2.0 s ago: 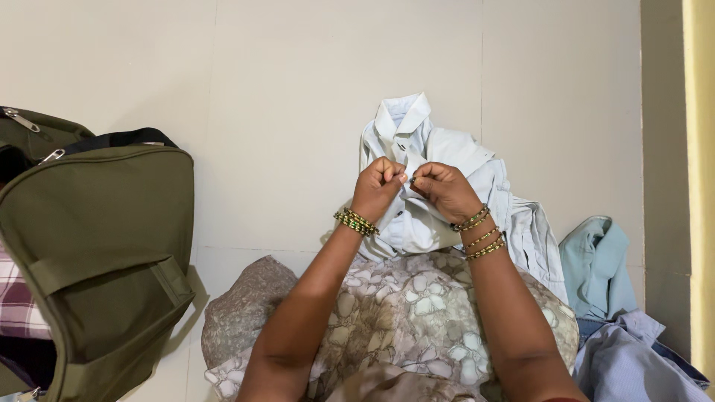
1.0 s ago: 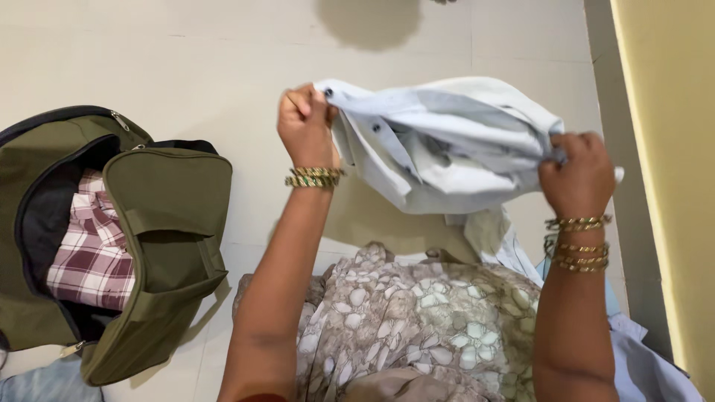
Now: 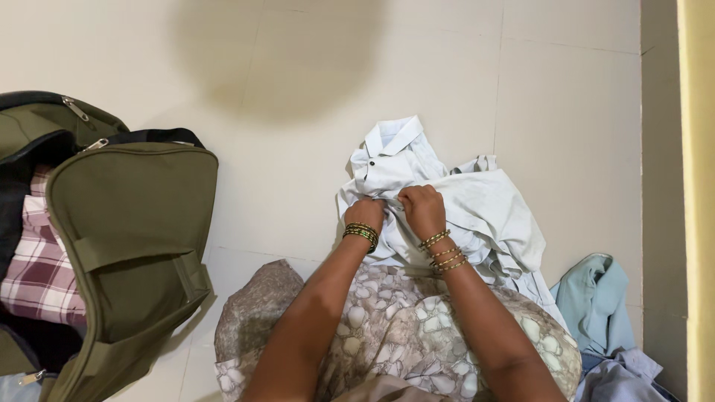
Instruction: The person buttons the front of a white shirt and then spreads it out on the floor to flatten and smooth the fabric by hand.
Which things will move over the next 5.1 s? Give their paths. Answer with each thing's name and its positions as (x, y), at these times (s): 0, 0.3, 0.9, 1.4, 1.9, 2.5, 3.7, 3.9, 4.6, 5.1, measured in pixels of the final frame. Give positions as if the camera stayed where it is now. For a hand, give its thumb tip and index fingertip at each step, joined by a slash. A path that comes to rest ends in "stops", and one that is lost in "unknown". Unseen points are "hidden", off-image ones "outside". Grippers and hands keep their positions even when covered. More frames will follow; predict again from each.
left hand: (377, 208)/(379, 209) (382, 213)/(381, 212) (378, 219)/(379, 212) (380, 220)/(379, 215) (407, 208)/(408, 206) (419, 205)/(418, 201) (425, 202)/(422, 199) (424, 200)/(420, 202) (420, 197)/(414, 194) (423, 200)/(412, 199)
right hand: (400, 198)/(402, 197) (396, 209)/(397, 203) (400, 203)/(402, 202) (398, 215)/(400, 215) (421, 217)/(426, 215) (438, 199)/(442, 202) (430, 204)/(433, 205) (429, 205)/(433, 205) (424, 205)/(428, 206) (434, 204)/(430, 206)

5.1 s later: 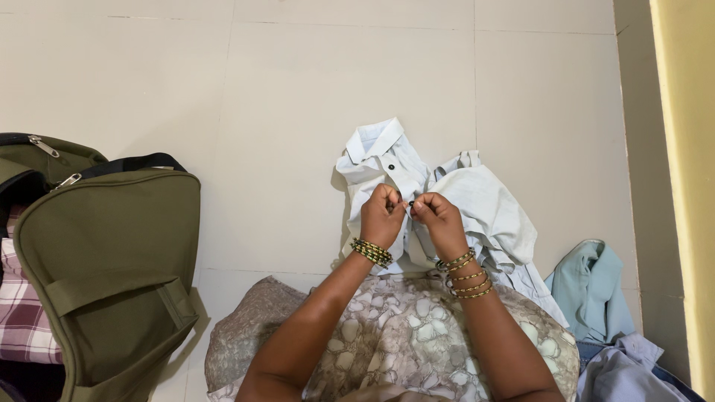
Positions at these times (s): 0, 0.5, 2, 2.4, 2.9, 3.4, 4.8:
white button-up shirt: (431, 191) (433, 191) (417, 204) (416, 203) (421, 199) (424, 196) (426, 178)
left hand: (405, 202)/(393, 203) (406, 202)/(393, 202) (371, 234)/(374, 228) (366, 243)/(367, 236) (380, 231)/(371, 223) (386, 238)/(374, 227) (409, 188)/(408, 188)
right hand: (417, 205)/(414, 207) (420, 204)/(418, 206) (399, 218)/(400, 218) (398, 218)/(398, 219) (395, 225)/(395, 221) (394, 225)/(398, 224) (418, 190)/(420, 189)

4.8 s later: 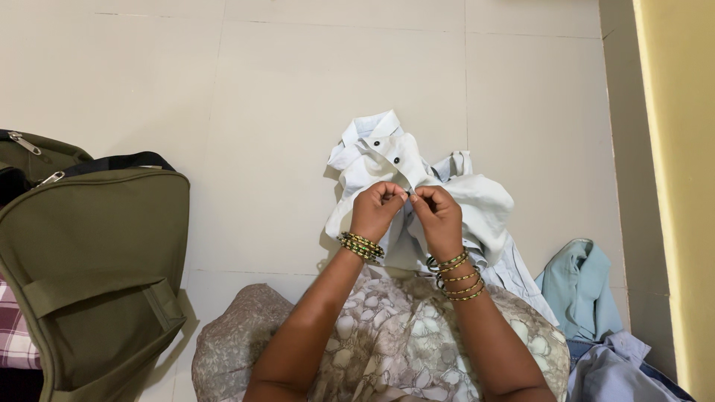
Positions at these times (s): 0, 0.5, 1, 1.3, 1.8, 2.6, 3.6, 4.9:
left hand: (403, 196)/(402, 196) (404, 196)/(402, 195) (403, 197)/(404, 197) (405, 198)/(404, 196) (405, 197)/(403, 196) (410, 201)/(407, 200) (411, 202)/(403, 200) (398, 199)/(387, 199)

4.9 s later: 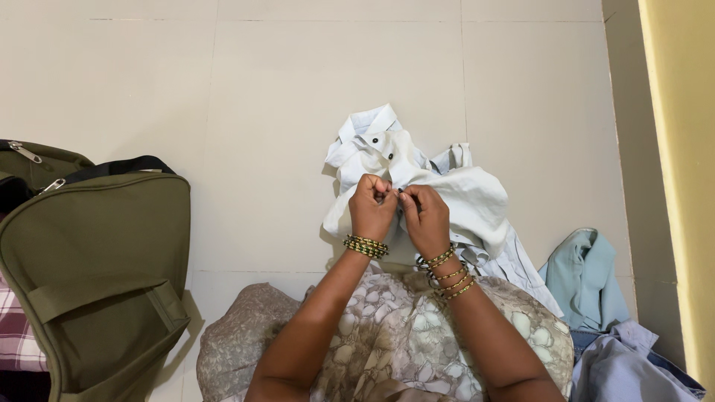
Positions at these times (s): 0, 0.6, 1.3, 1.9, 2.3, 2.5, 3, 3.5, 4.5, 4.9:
white button-up shirt: (417, 181) (415, 181) (412, 202) (406, 293) (435, 277) (434, 261) (434, 222) (416, 217) (415, 225) (415, 224)
left hand: (395, 190)/(383, 190) (396, 192)/(381, 197) (381, 193)/(365, 201) (216, 245)/(183, 275) (234, 160)/(214, 184) (311, 189)/(306, 187) (380, 226)/(388, 214) (378, 210)/(377, 209) (375, 192)/(374, 185) (389, 187)/(386, 187)
right hand: (403, 195)/(406, 195) (411, 193)/(409, 197) (405, 218)/(427, 192) (519, 232)/(541, 228) (602, 250)/(621, 240) (529, 269)/(541, 245) (400, 263)/(399, 235) (412, 188)/(414, 182) (417, 188)/(417, 189) (406, 192)/(409, 194)

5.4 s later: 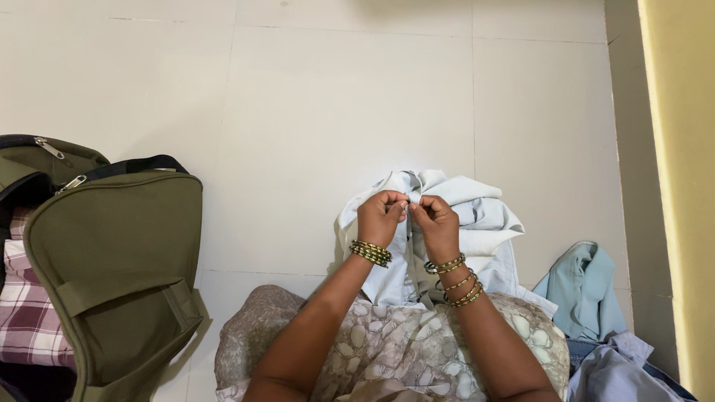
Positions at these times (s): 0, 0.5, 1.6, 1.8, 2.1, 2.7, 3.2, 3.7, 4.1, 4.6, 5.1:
left hand: (403, 202)/(405, 200) (401, 200)/(401, 197) (399, 205)/(397, 203) (401, 206)/(400, 201) (409, 207)/(405, 204) (404, 207)/(401, 203) (404, 206)/(400, 204) (399, 205)/(395, 206) (397, 202)/(392, 198) (400, 204)/(386, 207) (394, 206)/(384, 209)

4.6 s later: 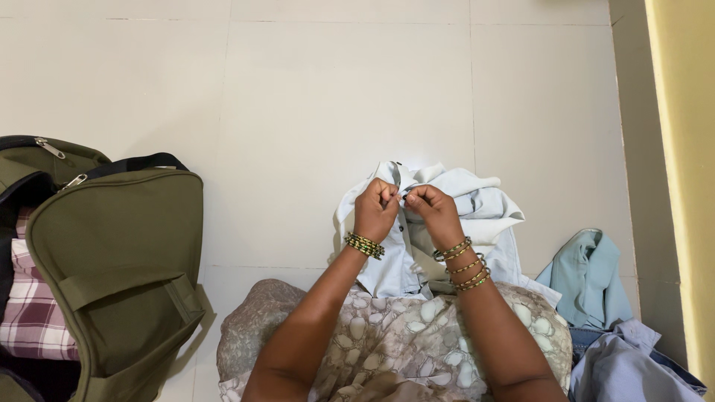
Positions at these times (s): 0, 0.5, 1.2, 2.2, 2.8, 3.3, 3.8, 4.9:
white button-up shirt: (425, 228) (425, 231) (439, 270) (417, 231) (419, 217) (426, 216) (432, 213) (422, 197)
left hand: (398, 195)/(384, 199) (393, 198)/(382, 201) (363, 233)/(344, 246) (367, 236)/(367, 230) (343, 230)/(344, 225) (349, 215)/(345, 201) (371, 201)/(383, 187) (403, 186)/(392, 183)
right hand: (411, 198)/(408, 199) (416, 196)/(414, 198) (404, 236)/(422, 215) (406, 245)/(406, 242) (379, 218)/(380, 217) (391, 215)/(385, 213) (398, 216)/(400, 211) (417, 189)/(418, 177)

